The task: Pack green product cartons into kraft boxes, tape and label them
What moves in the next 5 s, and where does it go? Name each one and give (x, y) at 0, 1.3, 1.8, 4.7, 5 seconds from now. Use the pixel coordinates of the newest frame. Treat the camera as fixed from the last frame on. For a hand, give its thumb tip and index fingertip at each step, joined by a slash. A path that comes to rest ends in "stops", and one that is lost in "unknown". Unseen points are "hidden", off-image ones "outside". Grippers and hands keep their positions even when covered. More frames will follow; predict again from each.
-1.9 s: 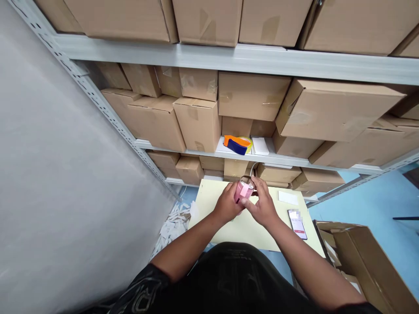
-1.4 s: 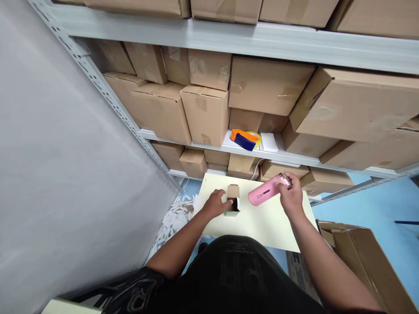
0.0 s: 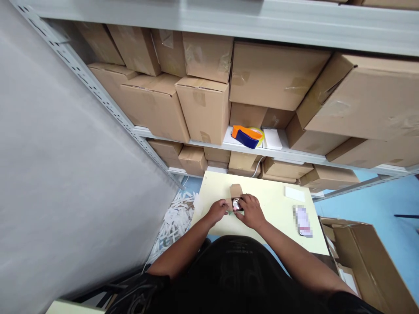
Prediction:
green product carton with white top: (234, 203) (237, 205) (238, 205) (218, 181) (218, 181)
orange and blue tape dispenser: (247, 136) (247, 136) (247, 136) (272, 217) (281, 223)
left hand: (230, 205)/(230, 207) (232, 211)/(234, 206) (233, 216)/(234, 204) (201, 226)/(202, 227) unknown
right hand: (238, 211)/(238, 202) (243, 211)/(244, 211) (241, 212)/(244, 208) (273, 225)/(273, 221) (279, 232)/(278, 228)

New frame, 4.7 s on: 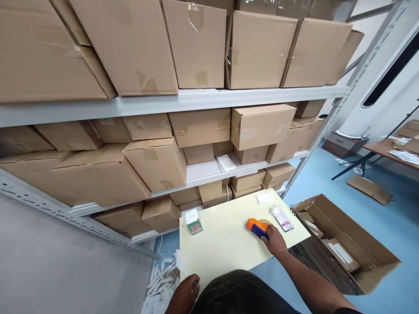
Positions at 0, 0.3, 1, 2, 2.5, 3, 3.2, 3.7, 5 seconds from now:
orange and blue tape dispenser: (259, 229) (265, 232) (269, 230) (274, 228) stops
right hand: (263, 237)/(263, 233) (272, 240)/(270, 237) (273, 242)/(267, 237) (223, 295)/(222, 293) outside unknown

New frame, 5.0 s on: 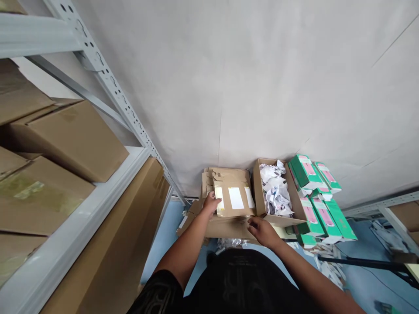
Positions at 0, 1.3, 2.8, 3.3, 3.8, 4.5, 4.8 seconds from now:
kraft box with white labels: (234, 196) (395, 278) outside outside outside outside outside
left hand: (224, 196)/(218, 191) (389, 281)/(363, 248) outside outside outside outside outside
right hand: (249, 226)/(248, 225) outside outside outside outside outside outside

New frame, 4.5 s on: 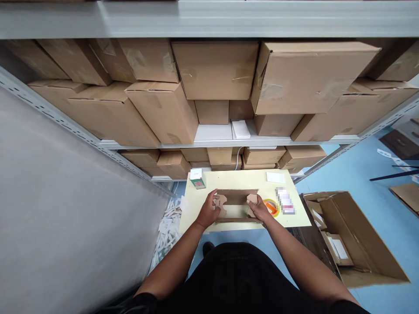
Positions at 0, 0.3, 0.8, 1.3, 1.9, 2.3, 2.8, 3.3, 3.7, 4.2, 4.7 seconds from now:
orange and blue tape dispenser: (270, 208) (270, 208) (270, 208) (270, 208) (270, 208) (270, 208) (270, 208) (265, 207) (264, 206) (232, 211) (231, 210)
kraft box with white labels: (236, 207) (235, 207) (237, 208) (238, 209) (237, 208) (237, 208) (232, 212) (233, 213) (233, 214) (226, 223) (225, 223)
left hand: (217, 207)/(217, 191) (217, 203)/(217, 187) (223, 223)/(223, 203) (220, 200)/(223, 199) (223, 205)/(225, 204) (224, 205)/(225, 203) (219, 209)/(222, 205) (220, 213)/(226, 208) (220, 215)/(225, 209) (215, 198)/(223, 204) (218, 206)/(218, 210)
right hand: (247, 200)/(250, 194) (251, 198)/(250, 193) (256, 198)/(252, 195) (256, 205)/(257, 198) (252, 203)/(254, 195) (252, 204)/(256, 195) (244, 208)/(248, 199) (263, 213)/(265, 213) (265, 207)/(268, 212) (230, 208)/(240, 213) (227, 209)/(236, 213)

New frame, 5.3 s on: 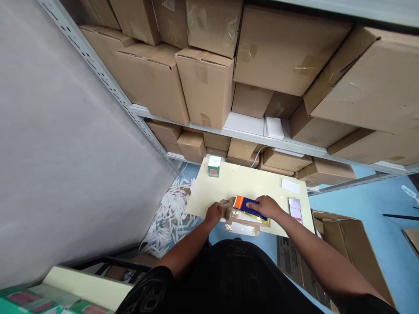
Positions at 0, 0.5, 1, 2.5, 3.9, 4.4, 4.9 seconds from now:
orange and blue tape dispenser: (249, 208) (249, 207) (249, 210) (249, 208) (281, 227) (276, 216) hidden
kraft box with white labels: (242, 221) (243, 220) (244, 221) (244, 221) (247, 211) stops
left hand: (222, 205)/(222, 207) (230, 211)/(228, 197) (235, 224)/(238, 196) (235, 223)/(239, 197) (232, 222)/(235, 196) stops
right hand: (245, 204)/(255, 210) (245, 204)/(256, 210) (247, 211)/(252, 212) (250, 213)/(256, 206) (279, 216)/(283, 225) (283, 208)/(278, 215) unknown

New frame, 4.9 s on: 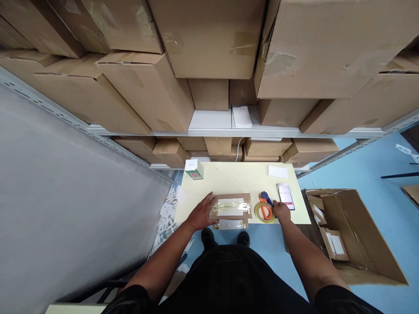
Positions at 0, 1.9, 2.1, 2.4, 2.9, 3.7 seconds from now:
kraft box with white labels: (230, 209) (227, 196) (226, 202) (226, 203) (224, 204) (215, 247)
left hand: (216, 223)/(216, 197) (205, 198)/(208, 199) (205, 203)/(207, 202) (208, 211)/(206, 200) (209, 208)/(210, 203) (194, 285)/(199, 269)

